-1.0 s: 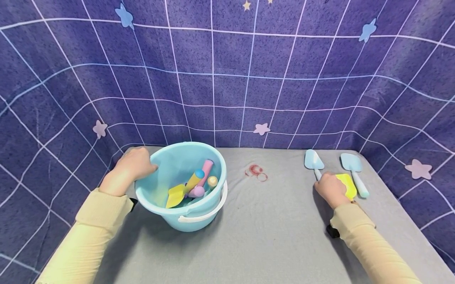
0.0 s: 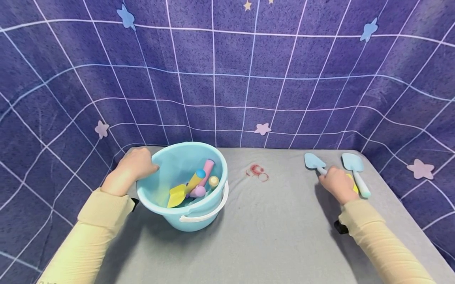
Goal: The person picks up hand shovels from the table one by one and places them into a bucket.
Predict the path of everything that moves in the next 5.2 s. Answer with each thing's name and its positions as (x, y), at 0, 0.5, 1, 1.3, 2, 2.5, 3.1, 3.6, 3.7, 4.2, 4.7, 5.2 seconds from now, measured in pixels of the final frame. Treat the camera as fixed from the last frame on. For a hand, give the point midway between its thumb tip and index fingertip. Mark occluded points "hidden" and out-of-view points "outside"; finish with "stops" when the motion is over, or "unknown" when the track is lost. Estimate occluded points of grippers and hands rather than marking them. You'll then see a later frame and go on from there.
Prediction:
light blue pointed shovel: (320, 168) (321, 166) (322, 159) (318, 153) (310, 142) (300, 134) (273, 126) (255, 128) (250, 129) (227, 139) (212, 149) (203, 159)
right hand: (322, 178) (322, 175) (324, 168) (323, 163) (319, 149) (309, 141) (285, 130) (268, 129) (264, 130) (244, 138) (225, 148) (214, 154)

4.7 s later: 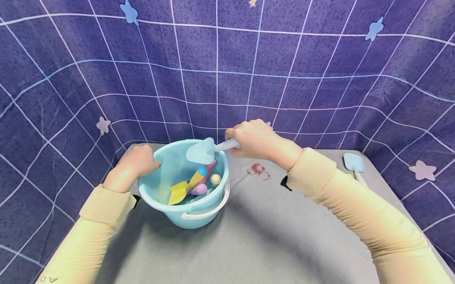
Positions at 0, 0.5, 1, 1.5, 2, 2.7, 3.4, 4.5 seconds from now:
light blue pointed shovel: (215, 148) (206, 158) (202, 163) (199, 165) (195, 170) (193, 171) (194, 171) (197, 173)
right hand: (228, 146) (217, 152) (210, 158) (207, 164) (202, 169) (197, 176) (198, 175) (226, 157)

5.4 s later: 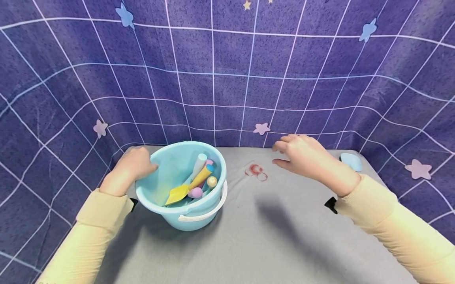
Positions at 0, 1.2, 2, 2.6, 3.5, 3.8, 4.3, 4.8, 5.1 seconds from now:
yellow shovel with wooden handle: (346, 194) (346, 194) (346, 194) (360, 204) (361, 200) (360, 195) (352, 183) (345, 170) (339, 162)
right hand: (270, 158) (324, 188) (350, 208) (356, 216) (361, 208) (361, 204) (355, 191) (350, 177) (344, 168)

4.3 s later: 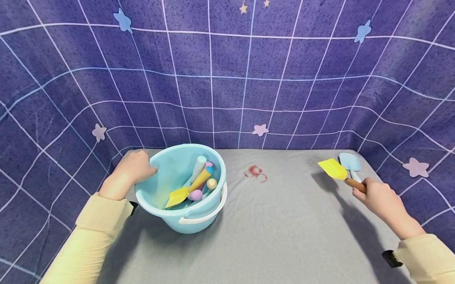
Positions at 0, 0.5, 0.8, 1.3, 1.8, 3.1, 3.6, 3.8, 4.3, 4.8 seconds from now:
yellow shovel with wooden handle: (348, 181) (339, 168) (333, 160) (321, 148) (302, 141) (261, 136) (245, 142) (238, 146) (221, 161) (212, 170)
right hand: (354, 191) (348, 177) (342, 168) (333, 155) (317, 146) (276, 138) (260, 141) (252, 144) (235, 157) (223, 164)

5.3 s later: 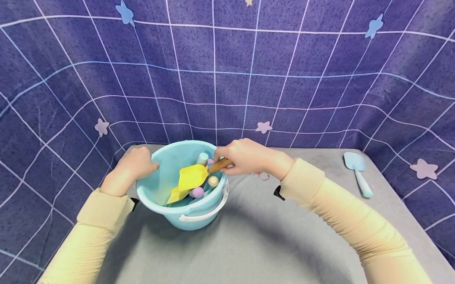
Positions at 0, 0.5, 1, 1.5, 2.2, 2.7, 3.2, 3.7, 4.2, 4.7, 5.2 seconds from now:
yellow shovel with wooden handle: (208, 171) (202, 173) (197, 177) (193, 181) (187, 187) stops
right hand: (216, 166) (210, 169) (203, 173) (197, 177) (196, 179) (205, 169) (228, 162) (260, 158) (288, 149) (307, 153) (319, 161)

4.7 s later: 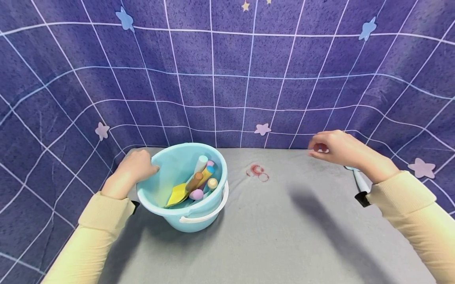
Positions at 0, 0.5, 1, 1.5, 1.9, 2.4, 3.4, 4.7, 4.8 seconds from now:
right hand: (305, 153) (317, 161) (329, 165) (340, 166) (345, 170) (353, 174) (357, 186) (364, 179) (364, 179)

